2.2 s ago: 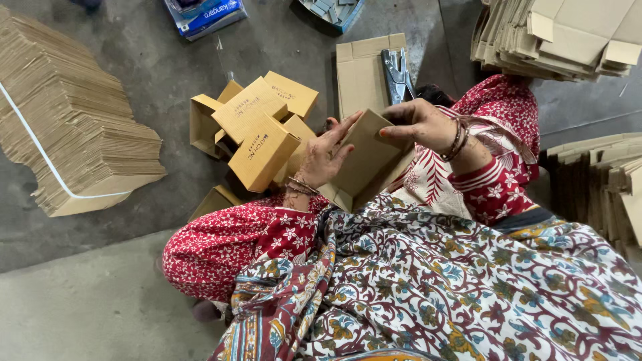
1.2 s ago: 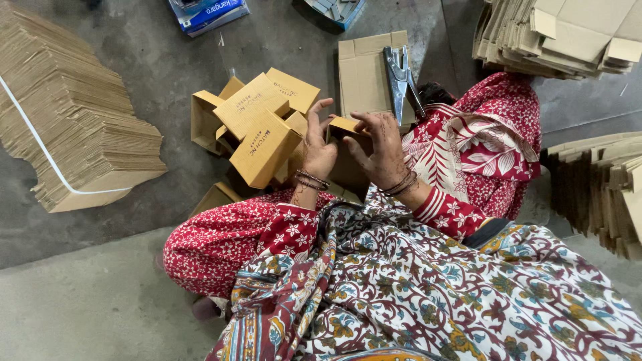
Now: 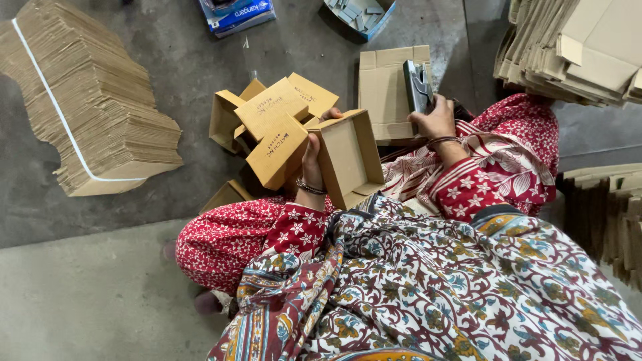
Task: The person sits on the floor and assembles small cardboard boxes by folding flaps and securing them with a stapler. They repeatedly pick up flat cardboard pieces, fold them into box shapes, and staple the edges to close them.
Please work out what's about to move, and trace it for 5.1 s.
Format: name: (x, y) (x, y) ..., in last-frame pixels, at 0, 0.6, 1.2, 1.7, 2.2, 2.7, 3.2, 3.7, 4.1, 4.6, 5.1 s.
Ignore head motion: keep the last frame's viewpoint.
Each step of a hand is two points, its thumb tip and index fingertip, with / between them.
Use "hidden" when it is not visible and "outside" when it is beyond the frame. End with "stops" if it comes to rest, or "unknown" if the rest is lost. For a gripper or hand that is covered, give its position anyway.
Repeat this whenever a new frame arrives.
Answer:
small yellow-brown cardboard box: (347, 158) (348, 157) (354, 163) (366, 150) (384, 118) stops
metal plier stapler: (418, 90) (425, 171) (406, 176) (480, 150) (533, 177) (522, 286) outside hidden outside (167, 50) (237, 16)
left hand: (311, 135)/(337, 116) (347, 178)/(358, 142) (364, 194)/(368, 155) (344, 120)/(363, 120) (392, 117)/(378, 98) (420, 164)/(412, 134) (414, 257)/(452, 224) (415, 234)/(422, 177) (322, 169)/(347, 172) (240, 118)/(296, 126) (277, 100)/(319, 111)
right hand: (408, 115)/(434, 92) (439, 211)/(396, 195) (399, 215)/(395, 213) (440, 179)/(457, 136) (451, 164)/(496, 124) (428, 183)/(472, 135) (504, 261)/(453, 255) (573, 119)/(540, 107) (361, 131)/(333, 113) outside outside

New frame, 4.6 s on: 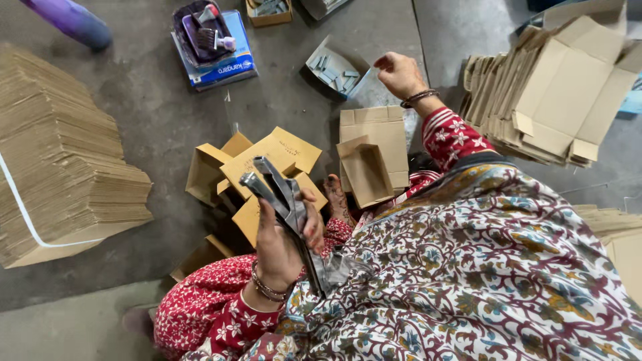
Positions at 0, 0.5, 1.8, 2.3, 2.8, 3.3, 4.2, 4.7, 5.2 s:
metal plier stapler: (286, 213) (304, 189) (310, 185) (308, 189) (299, 187) (273, 222) (285, 273) (302, 247) (302, 245)
strip of staples: hidden hidden hidden hidden (343, 64) (387, 132) (422, 151) (340, 267) (261, 269)
left hand: (258, 198)/(311, 201) (288, 174)/(326, 181) (295, 172)/(330, 181) (296, 176)/(329, 183) (274, 176)/(319, 169) (236, 225)/(301, 192) (270, 263)/(291, 237) (292, 243)/(307, 215) (295, 242)/(304, 213)
right hand: (379, 70)/(375, 62) (332, 66)/(327, 58) (335, 70)/(329, 60) (335, 72)/(336, 62) (340, 64)/(340, 57) (388, 123)/(386, 120) (432, 152)/(430, 140) (351, 275)/(357, 251) (279, 262)/(264, 273)

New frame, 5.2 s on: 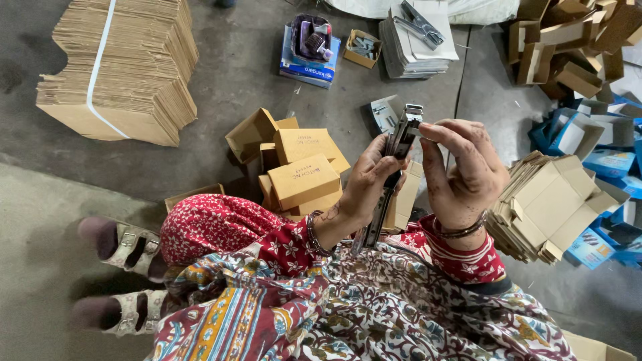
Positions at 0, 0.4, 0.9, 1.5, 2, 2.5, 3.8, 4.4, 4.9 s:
small yellow-brown cardboard box: (380, 197) (380, 197) (380, 197) (380, 197) (380, 197) (380, 197) (381, 201) (383, 200) (361, 206)
metal plier stapler: (395, 165) (396, 167) (392, 171) (427, 203) (437, 239) (479, 246) (446, 213) (427, 200) (427, 200)
left hand: (400, 155)/(407, 146) (397, 153)/(406, 145) (399, 162)/(405, 142) (396, 158)/(418, 172) (433, 214)/(440, 260) (473, 271)/(470, 247) (401, 197)/(401, 174) (403, 180)/(402, 173) (399, 173)/(399, 170)
right hand: (423, 136)/(430, 126) (418, 136)/(417, 123) (413, 141)/(419, 112) (452, 226)/(474, 186) (417, 245)/(443, 209) (489, 231)/(490, 218) (440, 214)/(428, 207) (439, 199)/(440, 183) (426, 194)/(430, 186)

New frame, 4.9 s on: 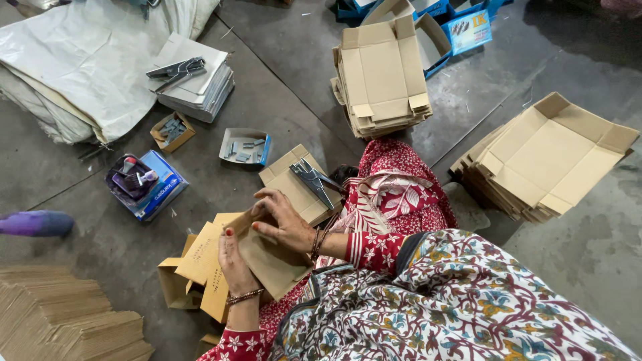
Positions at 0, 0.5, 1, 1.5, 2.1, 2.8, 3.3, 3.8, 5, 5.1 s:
small yellow-brown cardboard box: (269, 253) (264, 258) (247, 252) (244, 259) (260, 256) (271, 259) (274, 256) (275, 257) (187, 285) (187, 285)
metal plier stapler: (313, 180) (313, 180) (296, 178) (300, 184) (301, 244) (308, 253) (307, 269) (307, 267) (315, 163) (314, 163)
left hand: (229, 234)/(234, 225) (219, 252)/(237, 225) (193, 253)/(215, 226) (201, 269)/(217, 237) (258, 275)/(254, 239) (269, 279)/(264, 244) (271, 276)/(266, 242) (279, 272)/(270, 239) (289, 192)/(271, 185) (289, 195)/(272, 188)
right hand: (256, 226)/(258, 213) (239, 234)/(241, 223) (301, 206)/(299, 177) (306, 199)/(313, 179) (333, 264)/(308, 268) (326, 285)/(318, 279) (346, 294)/(324, 288) (336, 300)/(333, 293) (315, 187)/(319, 184) (315, 189)/(320, 184)

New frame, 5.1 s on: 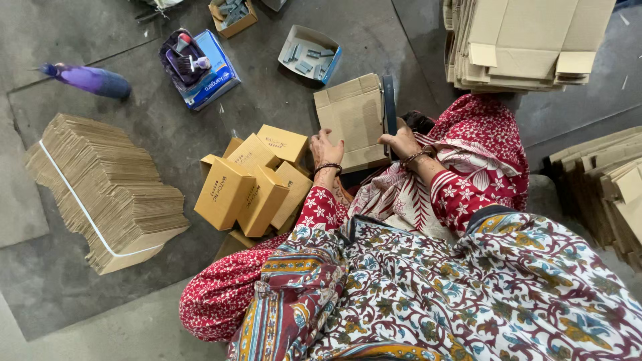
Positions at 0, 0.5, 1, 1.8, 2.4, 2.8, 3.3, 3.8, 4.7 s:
metal plier stapler: (388, 110) (386, 110) (363, 127) (302, 170) (302, 170) (302, 170) (349, 133) (337, 206) (353, 222)
cardboard box blank with yellow outside: (352, 120) (348, 122) (345, 157) (337, 191) (324, 215) (321, 215) (296, 207) (285, 201) (298, 205)
left hand: (345, 135)/(328, 121) (333, 125)/(315, 109) (317, 175)/(309, 158) (277, 174)/(278, 167) (292, 177)/(295, 167) (286, 187)/(306, 164) (246, 188)/(272, 165) (282, 215)/(289, 179) (311, 215)/(309, 183)
right hand: (377, 137)/(384, 131) (377, 136)/(387, 121) (385, 119)/(374, 110) (348, 153)/(342, 140) (304, 190)/(308, 174) (304, 180)/(307, 169) (368, 157)/(377, 124) (382, 227)/(351, 219) (382, 259)/(359, 240)

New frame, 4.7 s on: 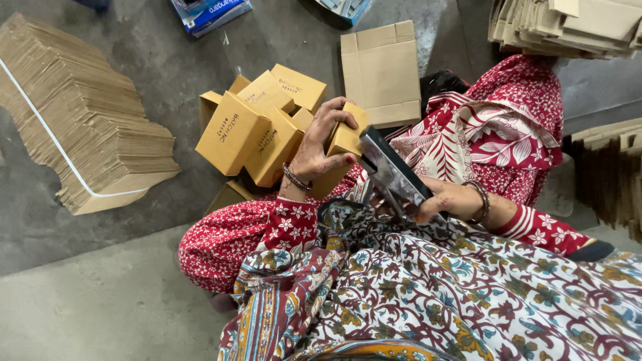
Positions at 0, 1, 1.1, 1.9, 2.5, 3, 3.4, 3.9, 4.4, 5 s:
metal plier stapler: (396, 174) (395, 69) (381, 67) (381, 67) (381, 67) (381, 67) (381, 67) (387, 82) (410, 148) (391, 150)
cardboard box blank with yellow outside: (339, 148) (348, 114) (361, 99) (381, 162) (370, 151) (359, 150) (354, 142) (333, 138) (342, 136) (345, 140)
left hand: (358, 160)/(353, 124) (330, 152)/(288, 88) (337, 158)/(290, 87) (359, 165)/(372, 126) (347, 139)/(345, 108) (333, 125)/(349, 104) (310, 112)/(336, 114) (305, 127)/(320, 99) (339, 156)/(346, 114) (348, 160)/(353, 121)
right hand: (418, 218)/(391, 197) (386, 96)/(401, 61) (393, 79)/(399, 63) (401, 127)/(382, 123) (375, 131)/(360, 118) (366, 108)/(363, 100) (379, 72)/(375, 64) (393, 98)/(394, 95) (437, 178)/(393, 169) (398, 192)/(388, 188)

